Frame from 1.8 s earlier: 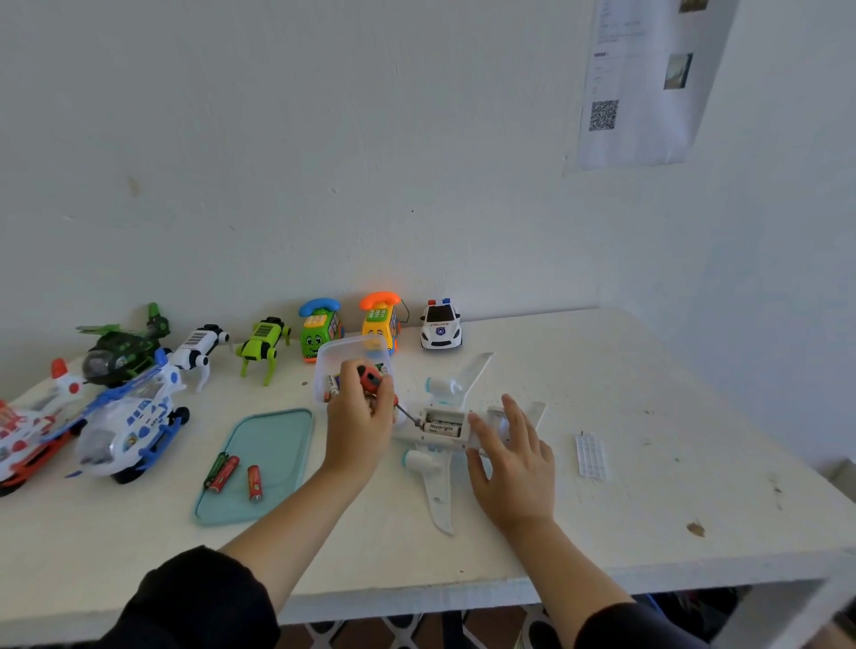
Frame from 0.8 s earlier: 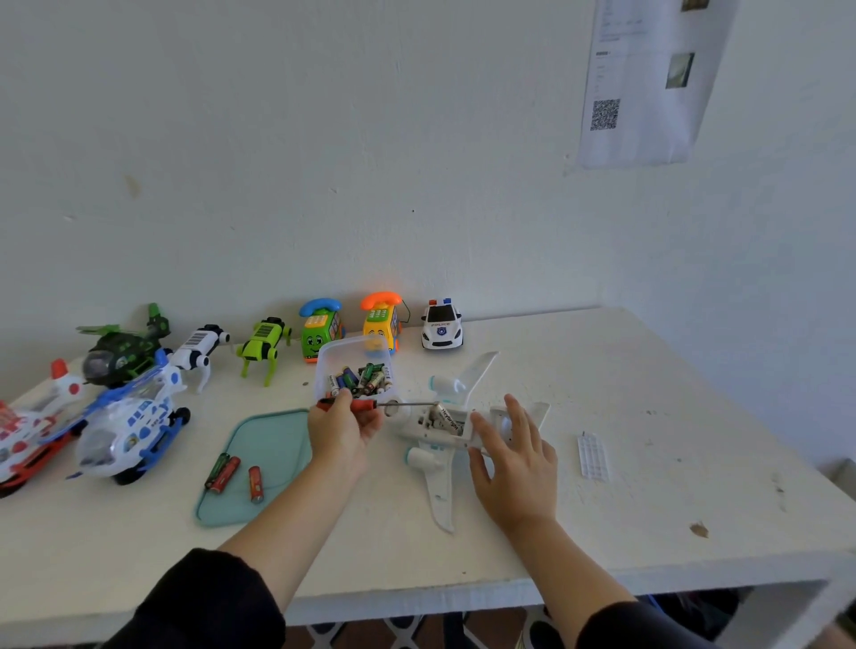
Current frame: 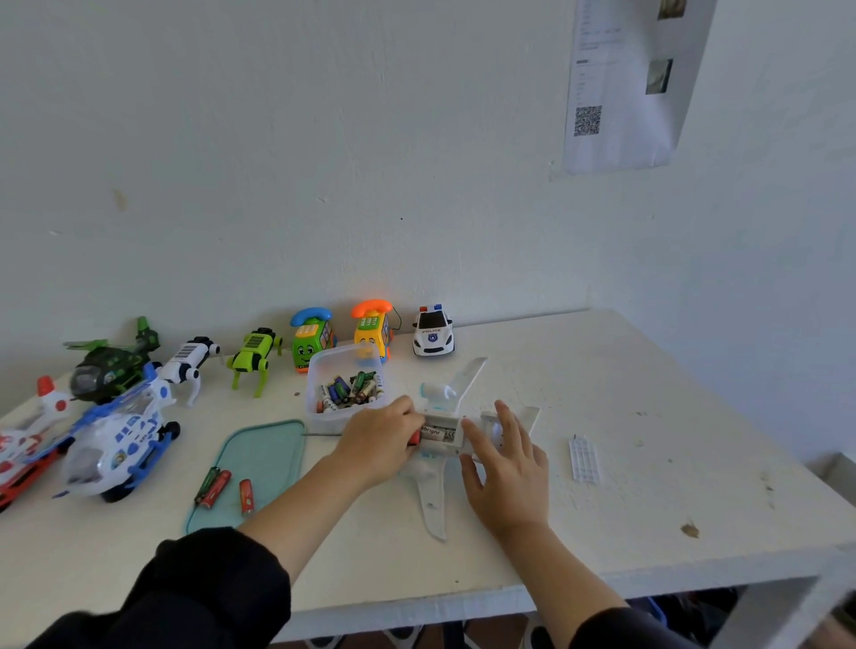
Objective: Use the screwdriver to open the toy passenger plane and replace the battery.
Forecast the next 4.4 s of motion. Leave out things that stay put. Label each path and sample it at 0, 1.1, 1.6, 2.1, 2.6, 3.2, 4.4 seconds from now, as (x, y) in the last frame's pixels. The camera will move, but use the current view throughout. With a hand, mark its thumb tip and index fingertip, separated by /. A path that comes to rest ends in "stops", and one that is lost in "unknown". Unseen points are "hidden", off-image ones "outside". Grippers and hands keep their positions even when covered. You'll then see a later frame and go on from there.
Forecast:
red-handled screwdriver: (413, 438) (396, 391) (392, 396) (371, 416) (350, 425) (323, 436) (344, 457)
left hand: (419, 435)/(420, 420) (409, 370)/(396, 374) (387, 369)/(379, 382) (342, 394)/(355, 404) (390, 369)/(401, 368) (421, 418)/(419, 415) (339, 450)/(328, 457)

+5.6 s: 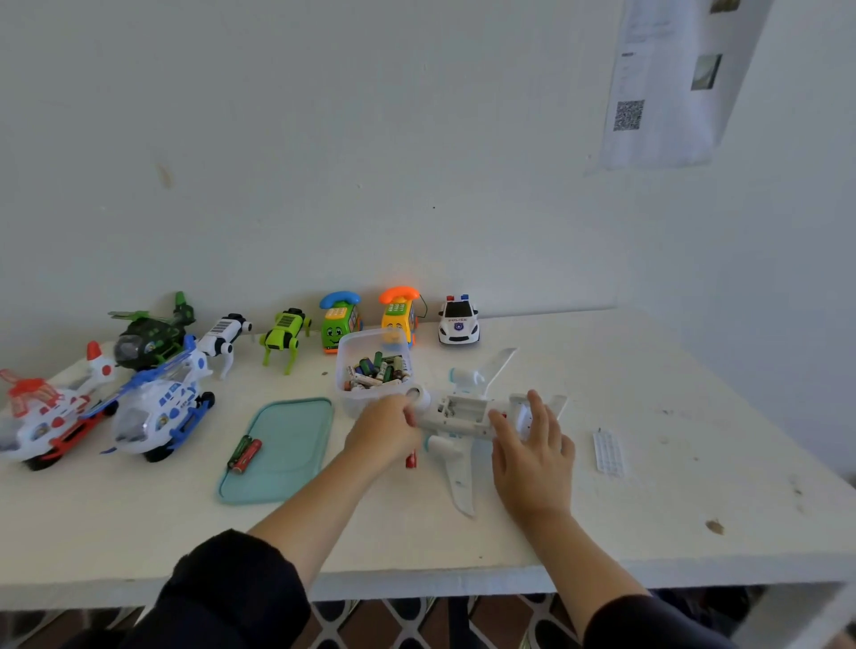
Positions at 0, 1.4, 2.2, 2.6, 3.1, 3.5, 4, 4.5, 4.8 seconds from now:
green AA battery: (238, 452) (445, 401) (472, 411) (474, 414) (474, 414) (474, 414) (474, 414) (474, 414) hidden
red AA battery: (411, 458) (403, 470) (403, 470) (403, 470) (419, 431) (431, 400) (474, 404) (466, 411) (472, 414)
left hand: (408, 427)/(414, 425) (439, 392)/(433, 378) (460, 409)/(458, 409) (416, 396)/(428, 401) (399, 443)/(404, 441) (428, 391)/(419, 388) (458, 395)/(455, 398) (449, 396)/(446, 402) (453, 403)/(452, 411)
right hand: (506, 438)/(499, 416) (507, 453)/(499, 421) stops

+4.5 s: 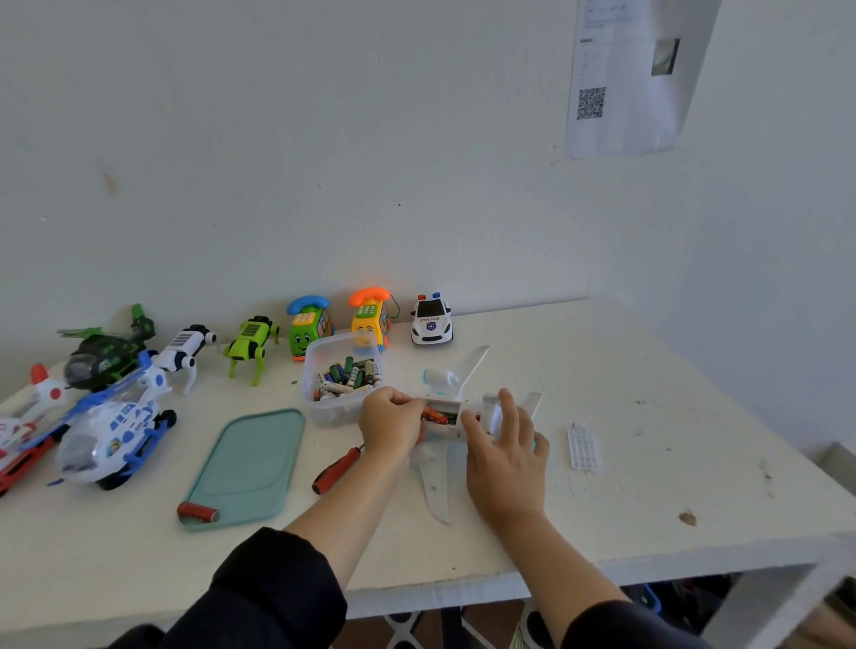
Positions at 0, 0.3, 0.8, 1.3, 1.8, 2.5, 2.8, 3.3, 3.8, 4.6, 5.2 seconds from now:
white battery cover: (582, 448) (582, 448) (582, 448) (582, 448) (582, 448) (582, 448) (582, 448) (582, 448) (582, 448) (562, 387) (436, 381)
red AA battery: (198, 511) (198, 511) (198, 511) hidden hidden (446, 414) stops
left hand: (419, 402)/(415, 408) (424, 408)/(422, 417) (419, 406)/(425, 417) (202, 496)/(201, 492) (245, 479)/(241, 473) (436, 406)/(447, 394) (451, 400)/(449, 382) (459, 404)/(451, 394) (461, 414)/(447, 400) (454, 375)/(454, 367) (418, 357)/(420, 366)
right hand: (483, 458)/(470, 421) (486, 458)/(471, 422) (488, 461)/(471, 422) (488, 459)/(473, 422) (489, 461)/(472, 422) (490, 464)/(472, 422) (490, 460)/(472, 422) (489, 462)/(472, 422) (489, 466)/(481, 403) (590, 391)/(576, 398) (466, 427)/(479, 387)

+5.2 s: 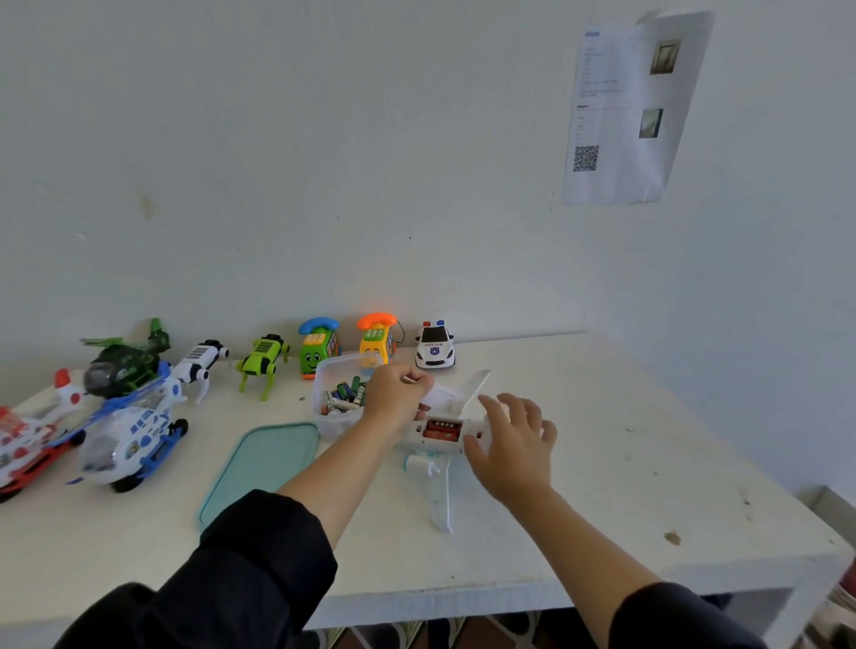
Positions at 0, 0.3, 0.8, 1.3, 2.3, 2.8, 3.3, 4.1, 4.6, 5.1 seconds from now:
red-handled screwdriver: (352, 470) (352, 470) (352, 470) (352, 470) (352, 470) (352, 470) (352, 470) (352, 470) (348, 448) (363, 470)
white battery cover: (441, 399) (433, 419) (441, 425) (442, 427) (451, 434) (453, 434) (441, 432) (435, 428) stops
left hand: (425, 376)/(427, 384) (414, 396)/(418, 401) (422, 404)/(426, 410) (419, 407)/(425, 413) (435, 415)/(422, 412) (438, 417)/(420, 408) (417, 416)/(419, 403) (390, 395)/(391, 404) (340, 463)/(334, 461) (369, 470)/(348, 481)
right hand: (468, 443)/(480, 407) (475, 476)/(483, 430) (475, 472)/(482, 430) (475, 471)/(482, 431) (476, 472)/(483, 431) (475, 472)/(482, 431) (475, 470)/(483, 431) (461, 481)/(446, 456) (443, 436)/(422, 411) (454, 435)/(446, 421)

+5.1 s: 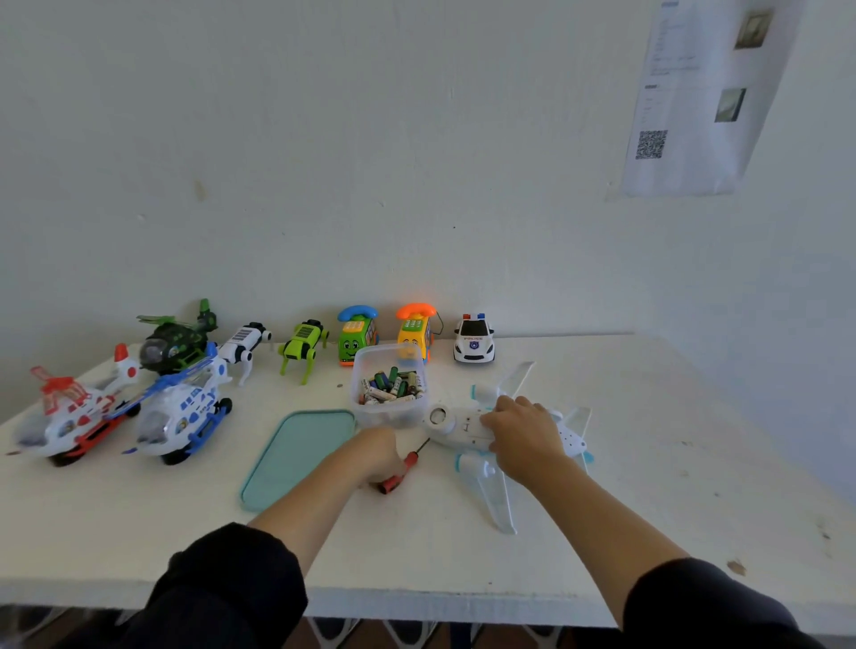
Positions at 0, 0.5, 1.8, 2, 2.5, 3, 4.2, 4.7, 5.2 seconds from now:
red-handled screwdriver: (404, 467) (394, 356) (459, 379) (460, 377) (455, 383) (459, 386) (482, 397) (481, 396) (493, 405)
left hand: (406, 464)/(384, 473) (399, 348)/(390, 356) (462, 374)/(456, 367) (456, 348)/(448, 371) (440, 356)/(443, 377) (440, 355)/(433, 376) (452, 374)/(448, 380) (435, 360)/(440, 372) (454, 396)/(457, 394)

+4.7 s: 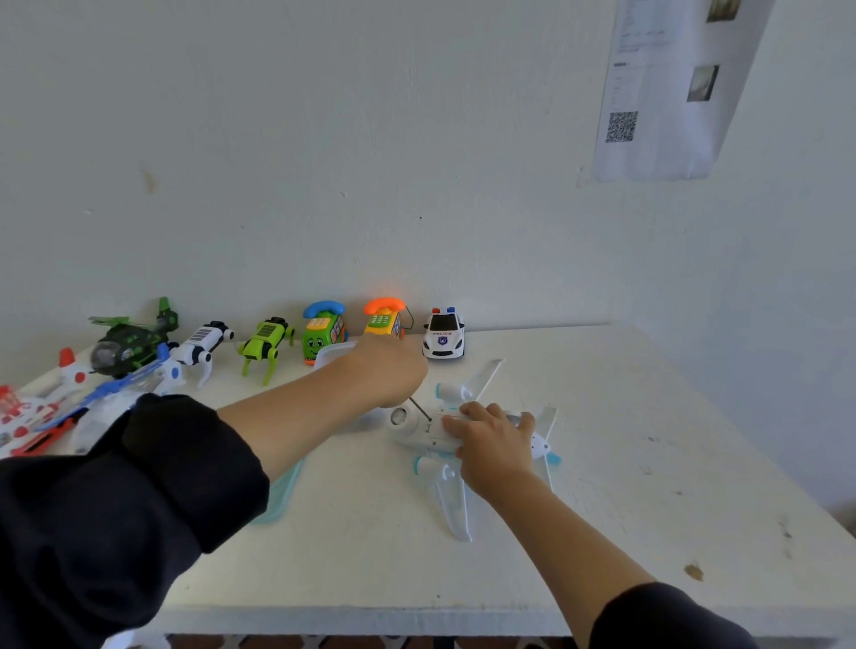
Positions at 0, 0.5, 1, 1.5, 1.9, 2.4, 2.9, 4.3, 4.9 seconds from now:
red-handled screwdriver: (415, 404) (423, 415) (409, 402) (418, 414) (413, 414) (410, 409) (420, 410) (385, 417) (375, 433)
left hand: (384, 362)/(391, 374) (405, 398)/(405, 398) (398, 383)/(392, 396) (408, 382)/(393, 395) (382, 381)/(389, 394) (390, 392)/(390, 400) (393, 377)/(408, 377) (367, 403)/(376, 416) (373, 441)/(374, 441)
right hand: (460, 446)/(441, 414) (463, 446)/(443, 418) (459, 446)/(441, 415) (462, 447)/(442, 415) (459, 445)/(442, 414) (460, 443)/(441, 413) (461, 442)/(441, 413) (456, 441)/(449, 398) (456, 438)/(442, 400)

